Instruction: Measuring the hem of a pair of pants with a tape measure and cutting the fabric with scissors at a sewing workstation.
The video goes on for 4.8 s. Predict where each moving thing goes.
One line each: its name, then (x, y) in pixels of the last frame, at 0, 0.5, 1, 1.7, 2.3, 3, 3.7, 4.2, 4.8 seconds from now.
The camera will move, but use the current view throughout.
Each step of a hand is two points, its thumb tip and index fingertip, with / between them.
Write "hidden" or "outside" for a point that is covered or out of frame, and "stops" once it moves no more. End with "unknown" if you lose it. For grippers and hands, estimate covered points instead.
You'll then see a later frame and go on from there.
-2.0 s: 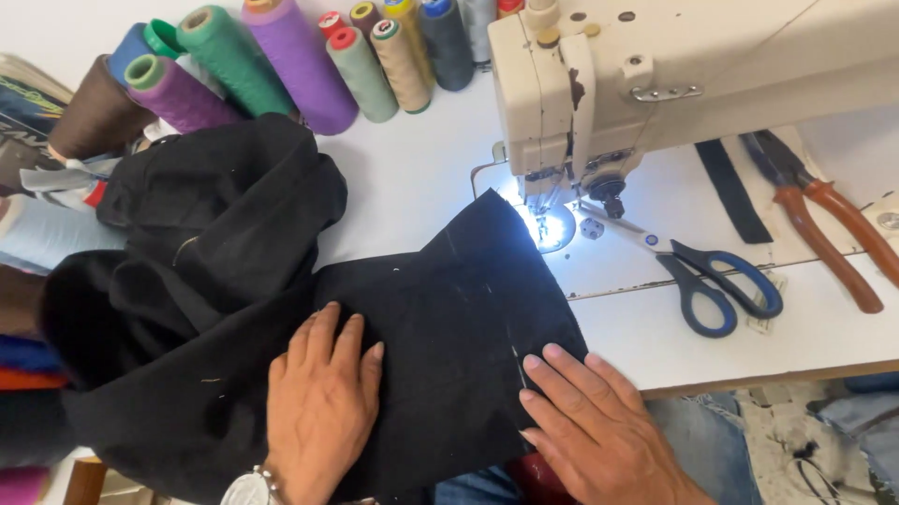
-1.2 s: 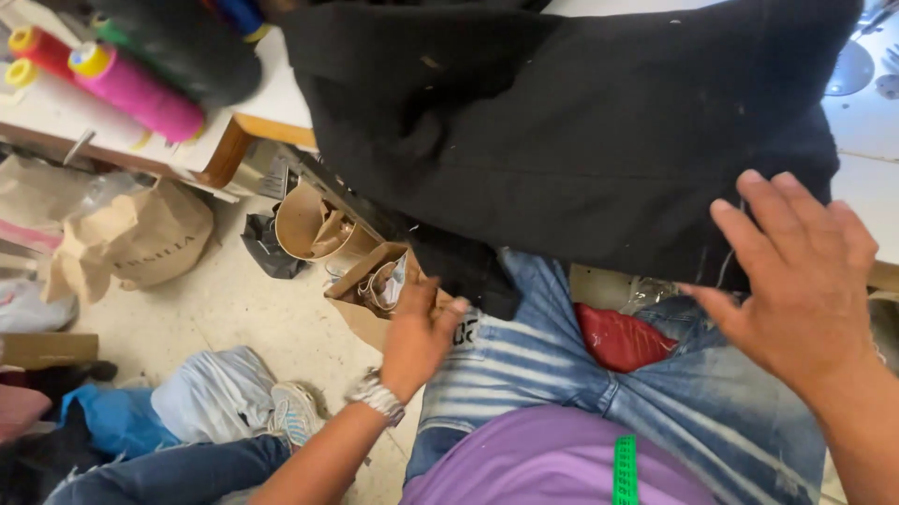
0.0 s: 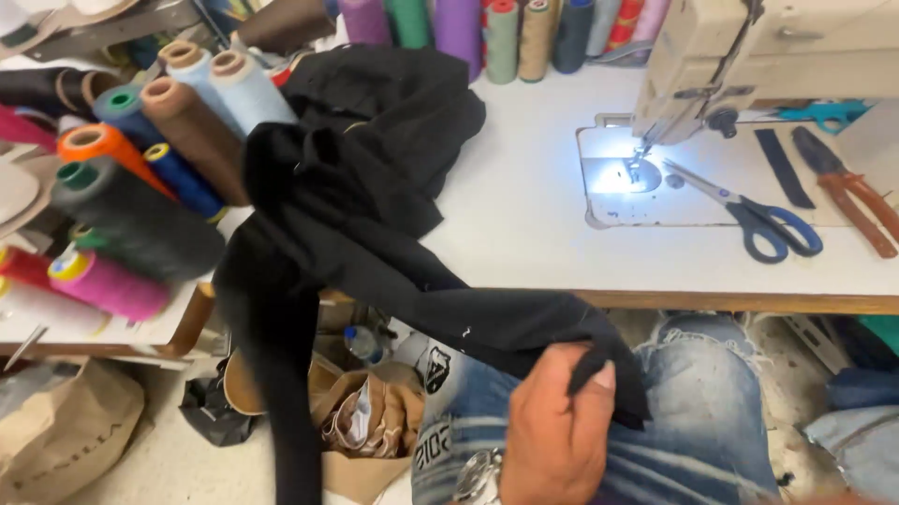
black pants: (344, 224) (425, 205) (435, 183) (450, 180) (479, 183) (445, 200) (450, 203) (453, 200) (452, 195)
scissors with black and blue handles: (744, 209) (744, 209) (744, 209) (744, 209) (744, 209) (809, 231) (744, 387) (738, 407) (733, 392)
left hand: (601, 369)/(600, 351) (552, 287)/(493, 208) (584, 205)/(589, 171) (636, 215)/(611, 174) (662, 297)/(669, 266) (671, 285)/(681, 278) (678, 281)/(685, 281) (677, 278)/(686, 281) (691, 293)/(697, 299)
right hand: outside/(345, 469) (690, 286)/(706, 245) (657, 268)/(659, 257) (674, 311)/(670, 270) (809, 251)/(814, 238) (870, 261)/(839, 224) (745, 425)/(733, 377) (742, 441)/(748, 402) (721, 420)/(727, 395)

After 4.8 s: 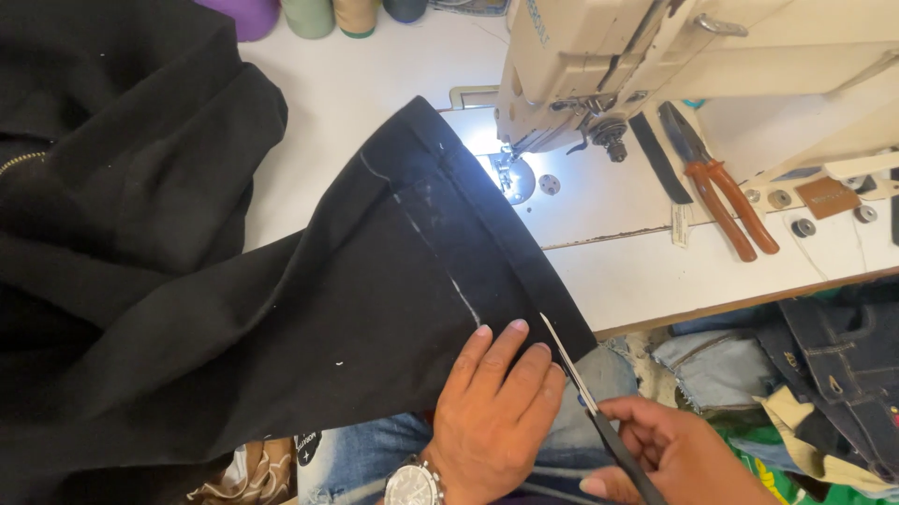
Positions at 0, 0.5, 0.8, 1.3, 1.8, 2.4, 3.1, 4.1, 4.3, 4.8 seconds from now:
black pants: (197, 288) (199, 300) (205, 302) (217, 300) (209, 304) (204, 306) (201, 314) (191, 298) (191, 303) (186, 304)
scissors with black and blue handles: (597, 417) (604, 425) (609, 446) (645, 483) (635, 481) (613, 456) (611, 436) (612, 415) (614, 419) (614, 400)
left hand: (551, 376)/(558, 375) (570, 403)/(571, 402) (571, 412)/(571, 414) (572, 416)/(571, 424) (574, 426)/(573, 432) (576, 436)/(577, 445) (587, 475)/(584, 477) (593, 499)/(581, 502) (588, 490)/outside (587, 501)/outside
right hand: (590, 464)/(592, 411) (593, 468)/(597, 426) (610, 500)/(597, 470) outside/(628, 502) outside/(604, 495) (610, 503)/(607, 454) (595, 486)/(593, 463) (601, 473)/(599, 436) (598, 472)/(600, 440) (602, 454)/(602, 417)

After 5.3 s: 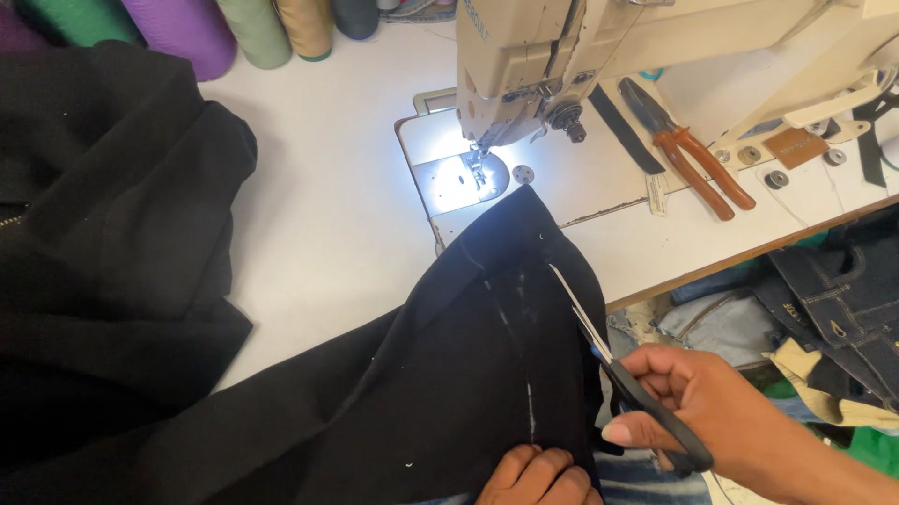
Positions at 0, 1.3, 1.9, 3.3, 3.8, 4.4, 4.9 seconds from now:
black pants: (183, 351) (130, 385) (173, 365) (179, 308) stops
scissors with black and blue handles: (614, 366) (599, 376) (602, 390) (598, 405) (605, 411) (614, 417) (622, 429)
left hand: (592, 479)/(590, 498) (362, 343)/(312, 346) (558, 339)/(532, 317) (520, 332)/(529, 323) (532, 332)/(531, 321) (534, 332)/(524, 314) (534, 331)/(523, 338)
right hand: (604, 422)/(606, 395) (600, 435)/(593, 400) (612, 435)/(591, 404) (592, 462)/(580, 409) unknown

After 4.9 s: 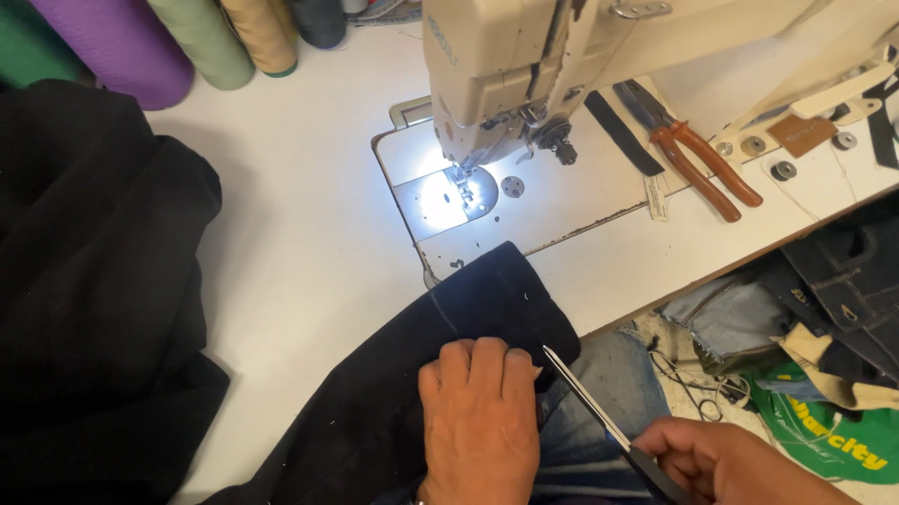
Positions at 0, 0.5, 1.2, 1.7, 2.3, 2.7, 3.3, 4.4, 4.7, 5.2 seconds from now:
black pants: (140, 379) (124, 405) (122, 421) (128, 399) (120, 387) (123, 379) (126, 374) (127, 376) (130, 369) (124, 375)
scissors with black and blue handles: (629, 450) (603, 427) (604, 429) (615, 445) (604, 431) (622, 449) (597, 412) (601, 414) (594, 400) (596, 396)
left hand: (530, 361)/(519, 368) (559, 384)/(524, 350) (515, 365)/(516, 347) (515, 358)/(521, 345) (519, 363)/(527, 351) (525, 363)/(529, 349) (528, 373)/(534, 358) (544, 389)/(544, 375) (544, 393)/(547, 380) (552, 406)/(550, 393)
right hand: (635, 499)/(613, 463) (608, 489)/(586, 445) (615, 490)/(592, 424) outside/(595, 451) (596, 490)/(583, 435) outside/(605, 459) (594, 487)/(593, 421) (594, 469)/(599, 400) (591, 447)/(586, 387) (586, 457)/(588, 394)

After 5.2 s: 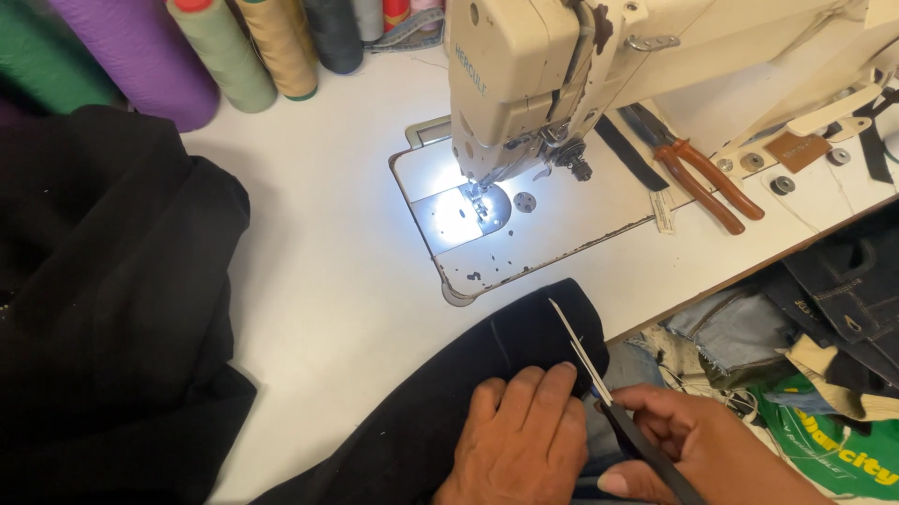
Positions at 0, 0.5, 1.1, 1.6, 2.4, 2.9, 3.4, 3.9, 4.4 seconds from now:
black pants: (162, 386) (164, 376) (138, 434) outside outside outside outside outside outside
scissors with black and blue handles: (611, 405) (608, 396) (634, 442) (592, 380) (598, 460) (618, 472) (620, 461) (612, 449) (611, 438)
left hand: (573, 413)/(570, 401) (585, 423)/(578, 411) (331, 445)/(278, 421) unknown
right hand: (605, 466)/(603, 404) (604, 453)/(582, 406) (659, 453)/(608, 398) outside/(552, 392) (633, 502)/(590, 440) (662, 488)/(615, 453) outside/(611, 443) outside/(606, 432) (631, 494)/(608, 424)

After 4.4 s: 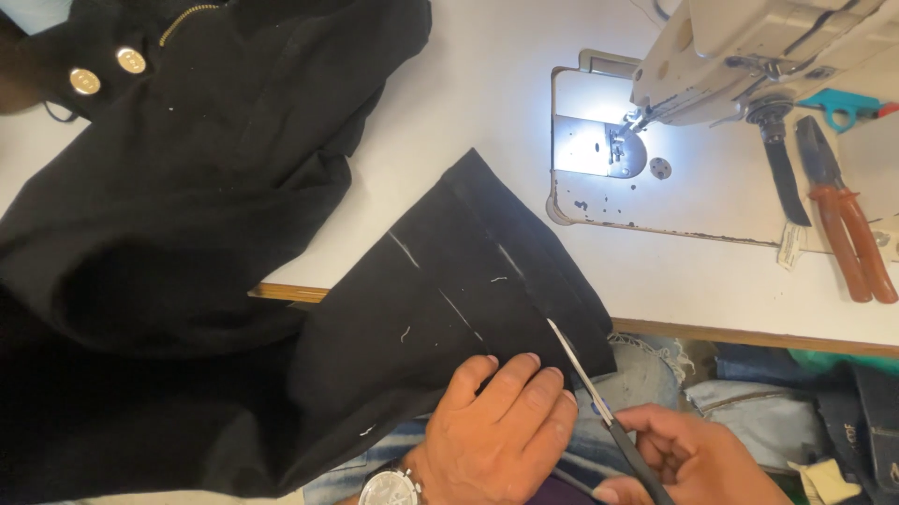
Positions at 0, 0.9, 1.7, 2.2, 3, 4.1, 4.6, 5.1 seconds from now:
black pants: (232, 260) (257, 264) (279, 195) (275, 214) (278, 208) (274, 184) (271, 184) (268, 179)
scissors with black and blue handles: (612, 424) (620, 399) (627, 380) (632, 374) (624, 365) (626, 359) (619, 354) (612, 345)
left hand: (567, 402)/(568, 403) (417, 341)/(374, 315) (490, 314)/(503, 282) (559, 328)/(560, 330) (581, 367)/(565, 352) (583, 389)/(566, 381) (578, 392)/(564, 390) (579, 392)/(563, 401)
right hand: (609, 474)/(613, 414) (608, 455)/(616, 392) (617, 424)/(602, 383) (624, 419)/(605, 388) (614, 419)/(601, 380) (604, 413)/(607, 397) (600, 405)/(601, 382) (594, 400)/(593, 371)

